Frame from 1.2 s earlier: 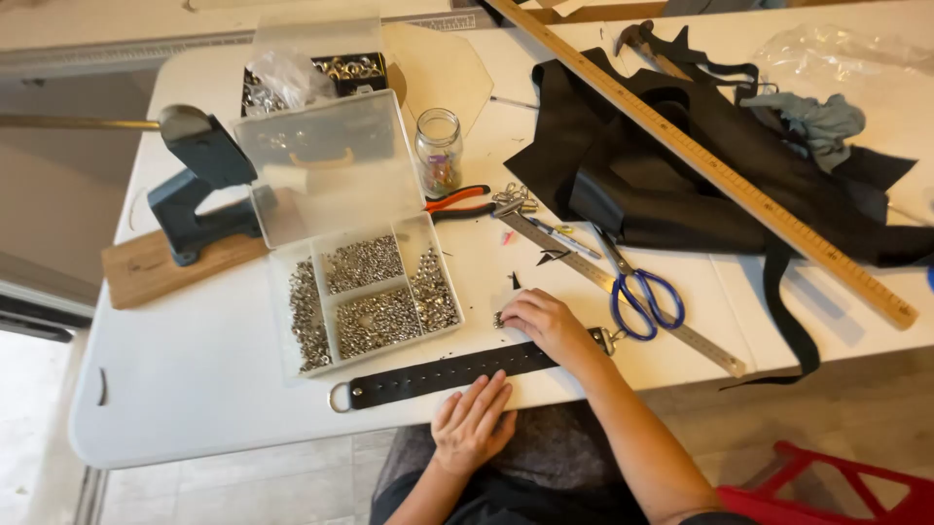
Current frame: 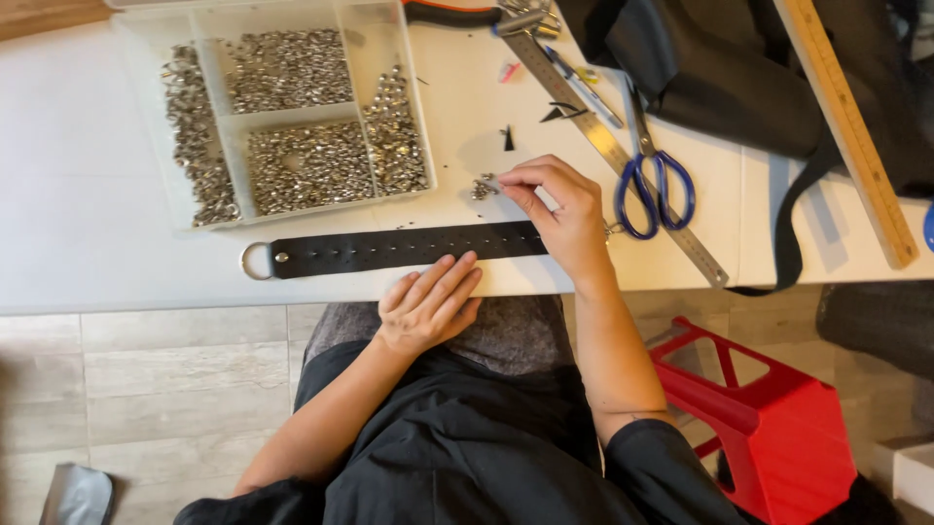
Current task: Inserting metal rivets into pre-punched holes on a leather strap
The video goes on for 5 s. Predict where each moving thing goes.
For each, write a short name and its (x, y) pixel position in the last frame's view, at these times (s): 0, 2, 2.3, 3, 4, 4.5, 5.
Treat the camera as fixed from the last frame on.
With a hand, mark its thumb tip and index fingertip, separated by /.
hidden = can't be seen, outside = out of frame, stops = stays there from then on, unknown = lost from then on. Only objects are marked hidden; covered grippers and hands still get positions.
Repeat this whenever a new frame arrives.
silver rivet cap: (495, 179) (542, 230) (556, 234) (547, 236) (542, 232) hidden hidden
right hand: (500, 182)/(498, 175) (548, 230)/(546, 231) (562, 228)/(560, 231) (546, 238)/(544, 251) (529, 255)/(529, 261) (499, 216)/(502, 216) (486, 210)/(497, 198)

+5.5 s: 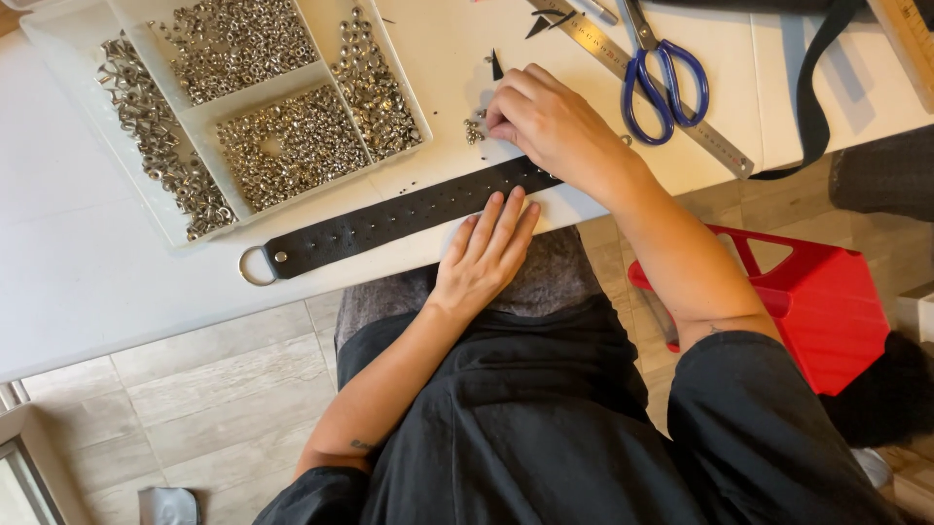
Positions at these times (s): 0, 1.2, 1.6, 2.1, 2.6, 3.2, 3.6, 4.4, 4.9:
silver rivet cap: (486, 125) (525, 171) hidden hidden hidden hidden hidden hidden hidden
silver rivet cap: hidden hidden (494, 129) (506, 175) (503, 184) (499, 184) hidden hidden hidden
silver rivet cap: hidden hidden hidden hidden hidden hidden (472, 132) (477, 187) (476, 189)
left hand: (527, 235)/(535, 205) (526, 239)/(536, 205) (526, 242)/(528, 217) (515, 244)/(523, 216) (514, 241)/(523, 214) (513, 245)/(514, 220) (499, 244)/(501, 221) stops
right hand: (491, 131)/(498, 123) (528, 183)/(522, 179) (494, 130)/(499, 121) (503, 169)/(512, 168) (503, 187)/(503, 185) (502, 188)/(500, 182) (473, 137)/(477, 130) (473, 187)/(480, 184) (479, 192)/(477, 191)

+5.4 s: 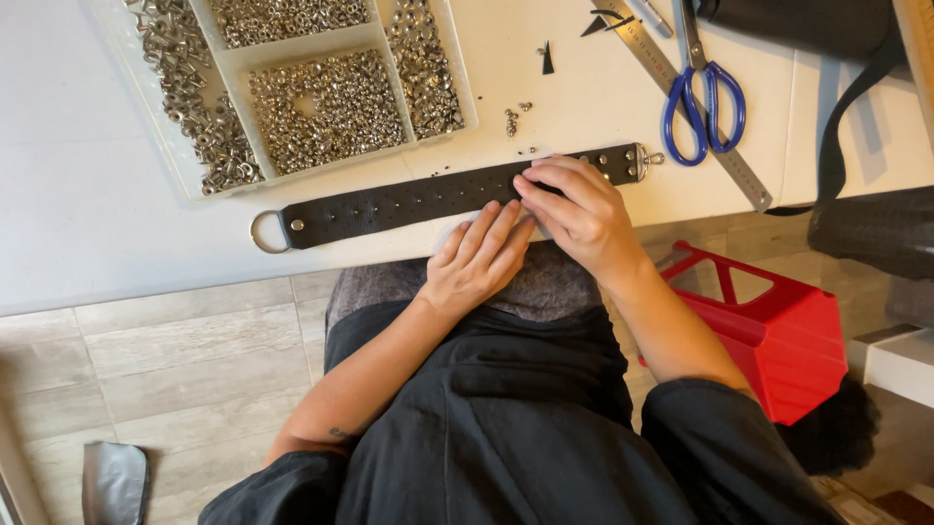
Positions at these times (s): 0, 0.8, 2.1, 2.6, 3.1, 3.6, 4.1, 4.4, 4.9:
silver rivet cap: hidden (531, 152) (500, 189) (497, 187) (504, 184) stops
silver rivet cap: hidden hidden hidden hidden (530, 137) (494, 180) (474, 198) stops
left hand: (524, 245)/(535, 218) (511, 247)/(515, 222) (507, 244)/(512, 218) (507, 244)/(511, 218) (513, 247)/(508, 221) (503, 246)/(498, 219) (501, 245)/(499, 218) (500, 243)/(498, 216) (501, 245)/(487, 216)
right hand: (520, 195)/(515, 186) (535, 150)/(535, 148) (501, 194)/(501, 193) (500, 204)/(496, 190) (524, 138)/(533, 123) (495, 167)/(504, 165) (476, 193)/(478, 190) (482, 199)/(478, 194) (528, 140)/(528, 132)

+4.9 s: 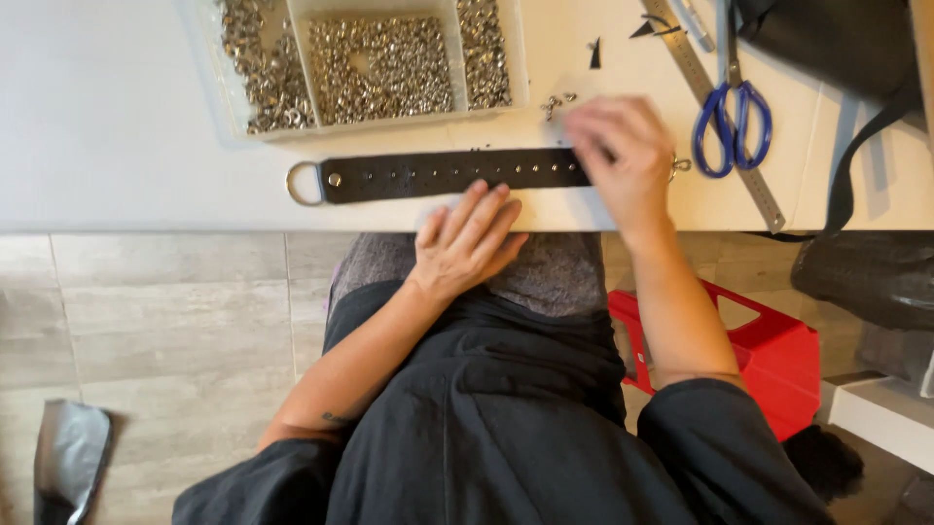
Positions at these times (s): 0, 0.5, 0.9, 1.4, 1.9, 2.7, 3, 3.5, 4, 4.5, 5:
silver rivet cap: hidden (568, 119) (494, 169) (494, 170) (494, 166) (492, 173) (491, 171) (500, 162) stops
silver rivet cap: hidden hidden hidden hidden hidden hidden hidden (566, 97) (533, 145) (472, 166) (469, 168)
left hand: (524, 231)/(515, 200) (512, 232)/(504, 201) (502, 229)/(504, 199) (503, 229)/(505, 199) (502, 230)/(505, 200) (503, 231)/(506, 201) (504, 230)/(504, 200) (498, 232)/(478, 203) (515, 235)/(506, 193) (494, 229)/(483, 196) (495, 229)/(486, 196)
right hand: (564, 128)/(566, 120) (566, 114)/(578, 113) (488, 165)/(493, 162) (493, 178)/(489, 170) (495, 163)/(494, 156) (494, 185)/(489, 178) (496, 186)/(491, 177) (569, 107)/(569, 96) (533, 137)/(539, 135) (473, 159)/(475, 163) (472, 162)/(476, 167)

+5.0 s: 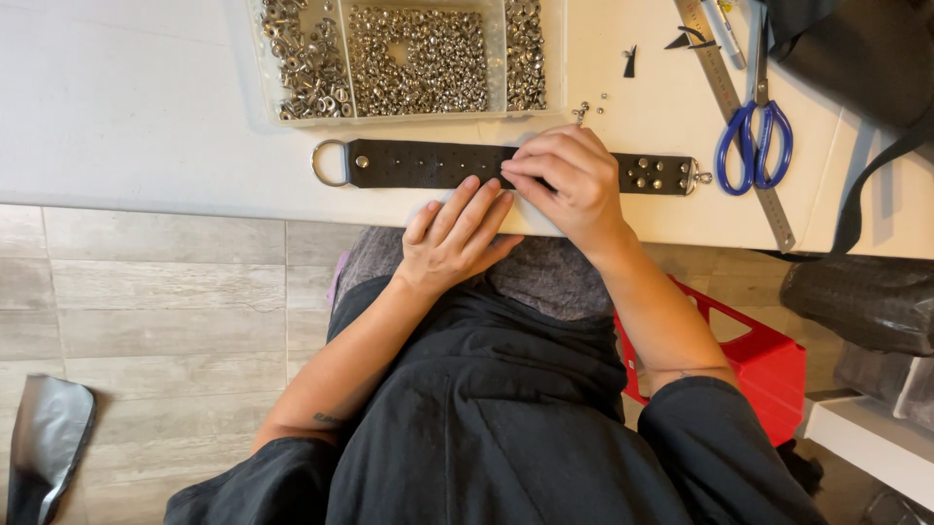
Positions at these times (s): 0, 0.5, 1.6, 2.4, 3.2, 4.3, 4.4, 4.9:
black leather strap: (520, 168) (520, 169) (525, 172) (527, 177) (534, 174) (533, 178) (534, 175) (539, 171)
silver rivet cap: hidden hidden hidden hidden (535, 157) (491, 172) stops
left hand: (517, 232)/(513, 197) (516, 232)/(510, 197) (514, 233)/(510, 208) (513, 241)/(503, 211) (510, 233)/(505, 202) (506, 232)/(500, 203) (506, 231)/(498, 202) (510, 232)/(492, 200)
right hand: (505, 163)/(509, 168) (507, 182)/(506, 178) (507, 167)/(536, 159) (613, 109)/(610, 100) (544, 155)/(543, 156) (495, 202)/(491, 186) (495, 203)/(490, 186) (609, 109)/(607, 99)

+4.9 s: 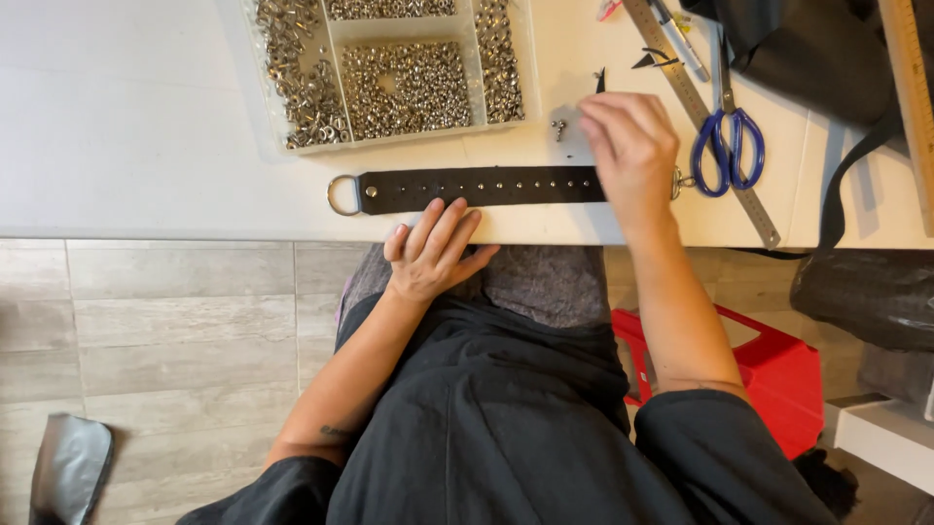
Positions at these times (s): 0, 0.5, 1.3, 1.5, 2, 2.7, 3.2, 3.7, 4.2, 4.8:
silver rivet cap: hidden (579, 109) (458, 188) (456, 188) (458, 188) (445, 188) stops
silver rivet cap: hidden hidden hidden hidden hidden (571, 121) (439, 191) (439, 189) (437, 186) (427, 189)
left hand: (497, 244)/(477, 214) (499, 245)/(476, 213) (487, 243)/(469, 213) (488, 244)/(469, 214) (490, 244)/(470, 219) (478, 245)/(448, 211) (471, 244)/(445, 211) (470, 244)/(445, 209) (470, 244)/(441, 207) (479, 247)/(444, 209)
right hand: (576, 124)/(573, 115) (580, 106)/(583, 104) (452, 184)/(452, 183) (451, 192)/(447, 187) (460, 202)/(453, 188) (574, 114)/(573, 113) (427, 183)/(433, 186) (429, 191)/(423, 188) (439, 196)/(425, 186) (555, 122)/(556, 115)

